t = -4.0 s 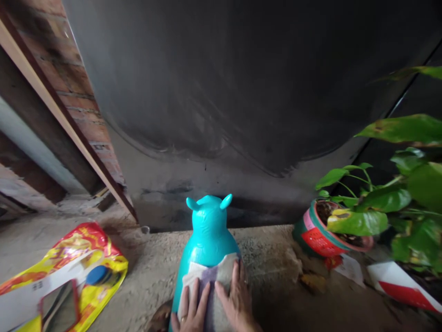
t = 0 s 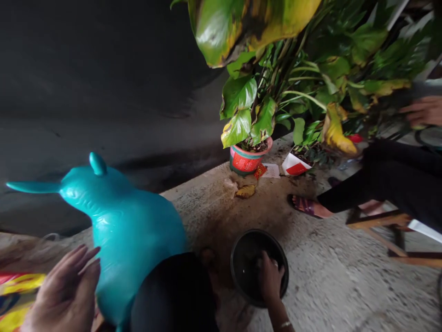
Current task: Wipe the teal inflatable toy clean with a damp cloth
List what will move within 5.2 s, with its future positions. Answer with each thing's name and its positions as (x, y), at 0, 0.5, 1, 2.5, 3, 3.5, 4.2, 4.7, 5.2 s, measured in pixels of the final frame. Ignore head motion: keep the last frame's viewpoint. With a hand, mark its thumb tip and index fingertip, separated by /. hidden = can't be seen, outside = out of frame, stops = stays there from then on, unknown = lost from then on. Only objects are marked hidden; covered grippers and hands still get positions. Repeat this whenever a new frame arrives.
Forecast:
white cloth with purple stripes: (262, 266) (270, 260) (267, 273) (276, 273) (273, 284) (278, 265) (279, 275) (274, 274) (275, 266)
right hand: (265, 268)/(262, 252) (281, 269)/(276, 263) (279, 289)/(275, 285) (277, 242)/(266, 239) unknown

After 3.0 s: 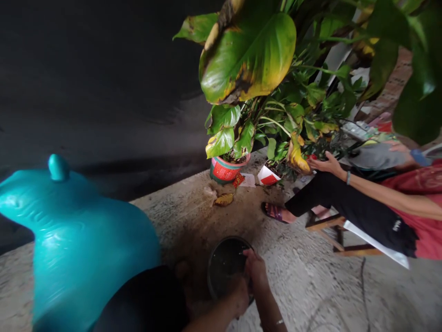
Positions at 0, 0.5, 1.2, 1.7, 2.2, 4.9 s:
white cloth with purple stripes: (248, 288) (252, 268) (253, 277) (249, 277) (250, 269) outside
left hand: (259, 263)/(260, 273) (259, 280)/(256, 279) (257, 279)/(258, 271) (256, 279)/(255, 275) (256, 276)/(255, 272) outside

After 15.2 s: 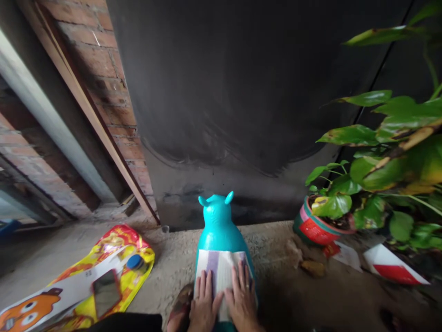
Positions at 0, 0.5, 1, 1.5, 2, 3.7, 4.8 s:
white cloth with purple stripes: (222, 279) (225, 284) (223, 279) (225, 285) (223, 280) (221, 260) (222, 269)
left hand: (216, 294)/(208, 276) (205, 327)/(203, 301) (203, 321)/(202, 304) (202, 310)/(201, 316) (196, 263)/(199, 257) (211, 267)/(207, 256) (209, 276)/(210, 260)
right hand: (232, 287)/(234, 267) (254, 326)/(246, 321) (256, 290)/(247, 286) (257, 279)/(253, 282) (246, 238)/(247, 230) (226, 255)/(232, 243) (220, 276)/(219, 264)

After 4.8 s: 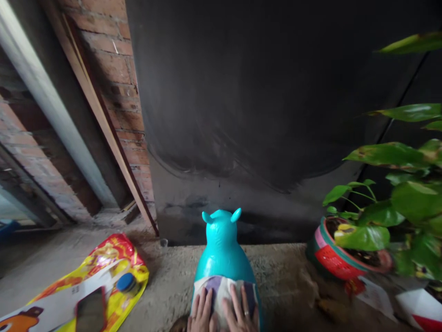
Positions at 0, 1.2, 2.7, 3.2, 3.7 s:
white cloth with purple stripes: (224, 302) (223, 300) (221, 281) (227, 292) (230, 307)
left hand: (209, 309)/(211, 287) (208, 307)/(208, 289) (213, 288)/(207, 272) unknown
right hand: (222, 311)/(221, 294) (218, 313)/(211, 300) (222, 278)/(230, 261) (229, 297)/(234, 277) (239, 310)/(247, 290)

